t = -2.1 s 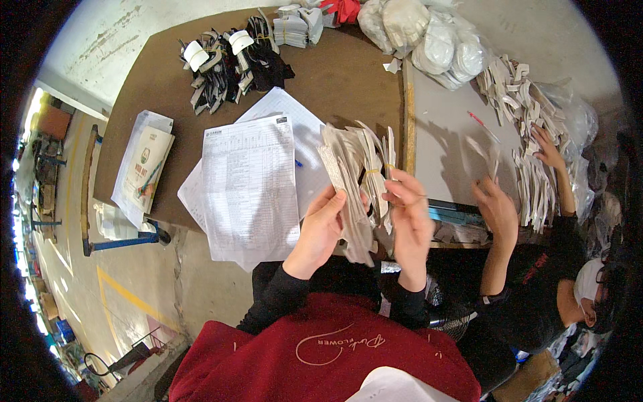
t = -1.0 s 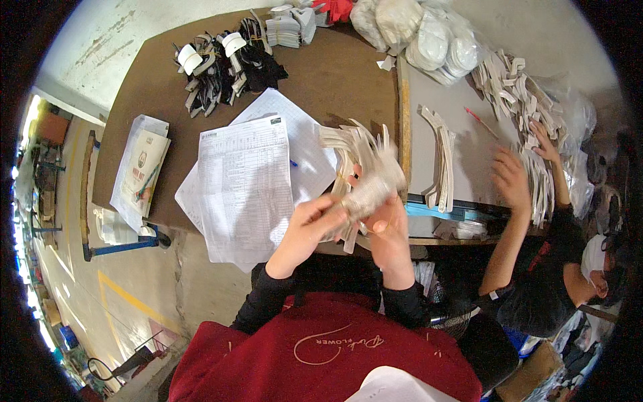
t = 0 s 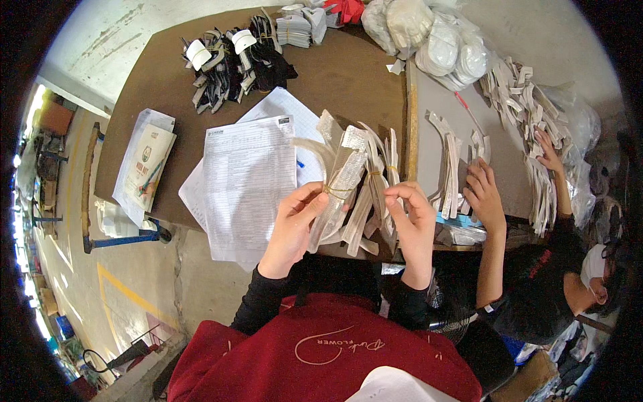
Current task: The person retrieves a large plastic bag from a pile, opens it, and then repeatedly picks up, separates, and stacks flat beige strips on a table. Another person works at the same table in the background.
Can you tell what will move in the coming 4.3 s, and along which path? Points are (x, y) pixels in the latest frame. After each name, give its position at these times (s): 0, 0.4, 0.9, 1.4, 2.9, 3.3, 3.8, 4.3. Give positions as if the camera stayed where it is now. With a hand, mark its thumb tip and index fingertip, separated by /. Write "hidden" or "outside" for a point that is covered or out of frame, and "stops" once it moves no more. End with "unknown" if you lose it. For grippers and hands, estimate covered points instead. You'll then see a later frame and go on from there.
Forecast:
bundle of beige strips: (337, 186) (348, 194) (334, 188) (362, 205) (347, 181) stops
bundle of beige strips: (450, 163) (450, 163) (450, 163) (450, 163) (432, 148) (437, 144) (423, 150) (364, 155)
yellow rubber band: (337, 191) (349, 202) (336, 197) hidden (349, 174) stops
left hand: (324, 195)/(335, 189) (345, 211)/(348, 201) (331, 197)/(341, 181) (345, 230)/(349, 219) (340, 202)/(342, 185) (336, 204)/(337, 186) (334, 202)/(336, 186) (368, 210)/(367, 179)
right hand: (385, 201)/(386, 193) (364, 206)/(370, 190) (393, 198)/(402, 197) (363, 228)/(378, 175) (430, 169)/(440, 161) (433, 169)/(447, 155) (426, 172)/(437, 158) (375, 193)/(377, 173)

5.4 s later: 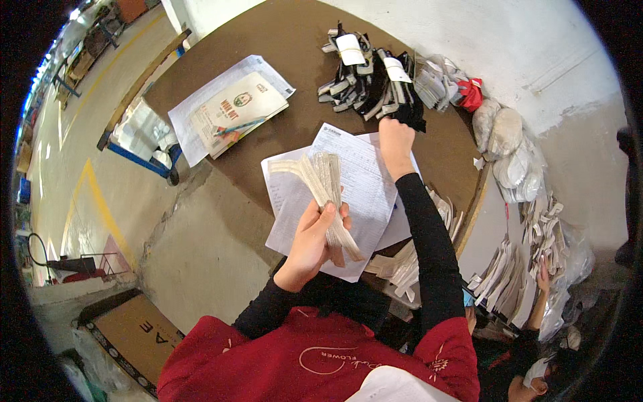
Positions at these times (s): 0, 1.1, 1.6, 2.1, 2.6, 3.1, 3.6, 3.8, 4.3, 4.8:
bundle of beige strips: (323, 196) (420, 244) (405, 287) (426, 246) (394, 254) (396, 236) (432, 243) (437, 241) (432, 248) (432, 248)
bundle of beige strips: (492, 271) (492, 271) (492, 271) (492, 271) (492, 271) (492, 271) (492, 271) (492, 271) (493, 263) (470, 253)
yellow rubber band: hidden hidden (416, 314) (426, 284) (408, 293) (416, 258) hidden hidden hidden hidden
left hand: (329, 202)/(341, 189) (408, 270)/(412, 264) (404, 294)/(396, 292) (424, 267)/(423, 267) (389, 263)/(383, 271) (404, 253)/(411, 241) (395, 245)/(394, 238) (394, 238)/(393, 234) (392, 239)/(394, 239) (387, 239)/(390, 240)
right hand: (386, 126)/(387, 130) (427, 274)/(449, 232) (397, 335)/(384, 321) (427, 291)/(444, 243) (386, 343)/(385, 329) (429, 272)/(446, 253) (435, 276)/(439, 263) (452, 249)/(469, 238) (479, 266)/(496, 268) (465, 264)/(474, 256)

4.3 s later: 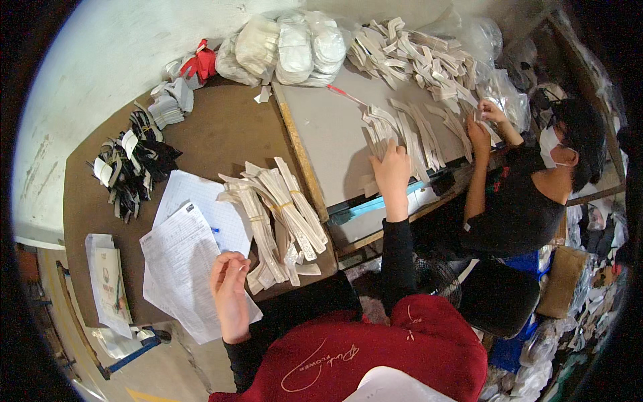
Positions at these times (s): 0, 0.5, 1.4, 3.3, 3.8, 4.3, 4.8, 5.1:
bundle of beige strips: (383, 141) (348, 161) (341, 151) (173, 308) (158, 316) (164, 317) (205, 263) (207, 241)
black strip bundle with white label: (146, 149) (146, 149) (146, 149) (161, 136) (120, 119) (124, 129) stops
left hand: (233, 262)/(236, 258) (233, 264)/(237, 261) (230, 265)/(234, 263) (175, 307)/(178, 290) (160, 314)/(161, 298) (159, 317)/(156, 303) (196, 263)/(197, 245) (197, 232)/(201, 220)
right hand: (373, 159)/(393, 140) (355, 176)/(356, 158) (351, 168)/(354, 156) (170, 176)/(166, 129) (110, 139)/(116, 117) (162, 203)/(149, 192) (381, 79)/(378, 71) (416, 92)/(423, 87)

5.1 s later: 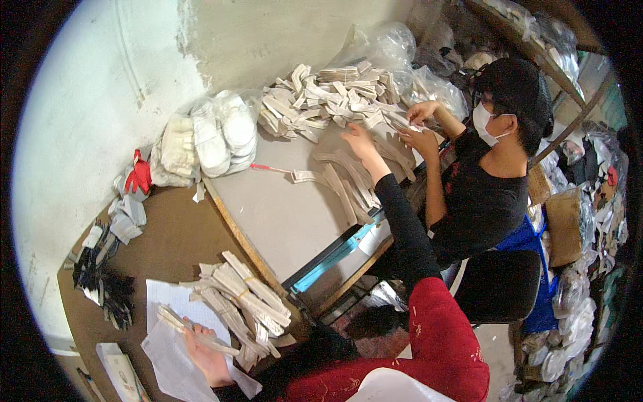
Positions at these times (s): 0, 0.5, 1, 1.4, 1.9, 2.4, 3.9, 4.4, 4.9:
stack of beige strips: (337, 189) (337, 189) (340, 184) (314, 201) (275, 238) stops
stack of beige strips: (359, 181) (359, 181) (359, 181) (359, 181) (359, 181) (327, 184) (322, 207) stops
left hand: (184, 328)/(185, 316) (182, 327)/(189, 329) (185, 324)/(188, 314) (188, 323)/(189, 314) (186, 323)/(188, 313) (189, 320)/(191, 311) (196, 317)/(196, 308) stops
right hand: (341, 133)/(348, 124) (336, 141)/(344, 129) (346, 195)/(351, 182) (319, 221)/(323, 202) (310, 208)/(320, 190) (333, 202)/(336, 182) (355, 188)/(355, 180) stops

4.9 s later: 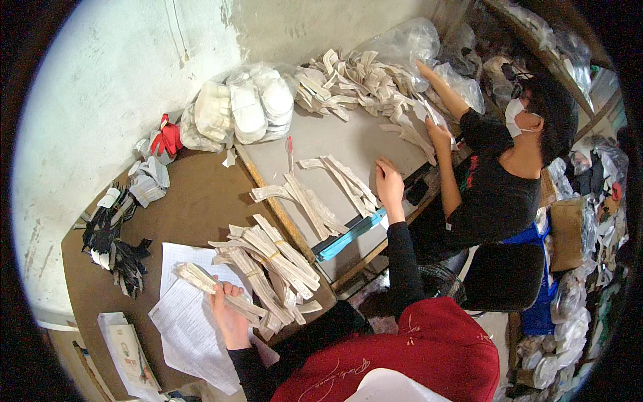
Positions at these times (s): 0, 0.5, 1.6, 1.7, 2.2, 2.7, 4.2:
bundle of beige strips: (218, 289) (218, 289) (221, 289) (218, 292) (220, 292) (220, 291) (245, 162)
clear bag of rubber bands: hidden hidden hidden (334, 123) (326, 128) (302, 132) (267, 173)
left hand: (216, 285)/(216, 276) (216, 285)/(216, 275) (216, 282)/(218, 273) (215, 286)/(215, 276) (217, 284)/(218, 275) (220, 285)/(218, 276) (262, 159)/(249, 164)
right hand: (380, 168)/(379, 162) (379, 168)/(379, 162) (373, 119)/(393, 116) (353, 121)/(371, 115) (329, 121)/(333, 113) (307, 118)/(310, 114) (264, 157)/(261, 153)

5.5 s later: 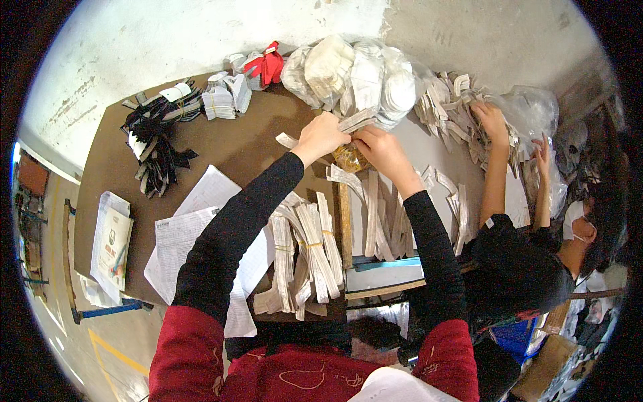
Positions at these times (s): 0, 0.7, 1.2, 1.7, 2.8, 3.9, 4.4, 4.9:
bundle of beige strips: (334, 130) (335, 135) (332, 136) (310, 117) (288, 130) (261, 237) (304, 257) (267, 240)
clear bag of rubber bands: (350, 155) (350, 152) (349, 156) (340, 141) (340, 136) (324, 147) stops
yellow rubber band: hidden hidden hidden hidden hidden (291, 247) (248, 304) (294, 259)
left hand: (347, 139)/(335, 134) (353, 131)/(350, 136) (356, 135)/(346, 138) (334, 116)/(332, 110) (300, 113)/(303, 115) (261, 248)/(270, 231) (278, 276)/(282, 271) (268, 268)/(275, 258)
right hand: (357, 143)/(357, 135) (360, 132)/(364, 127) (358, 138)/(362, 130) (363, 140)/(369, 136) (351, 127)/(348, 121) (288, 238)/(288, 219) (258, 321)/(232, 305) (275, 281)/(286, 228)

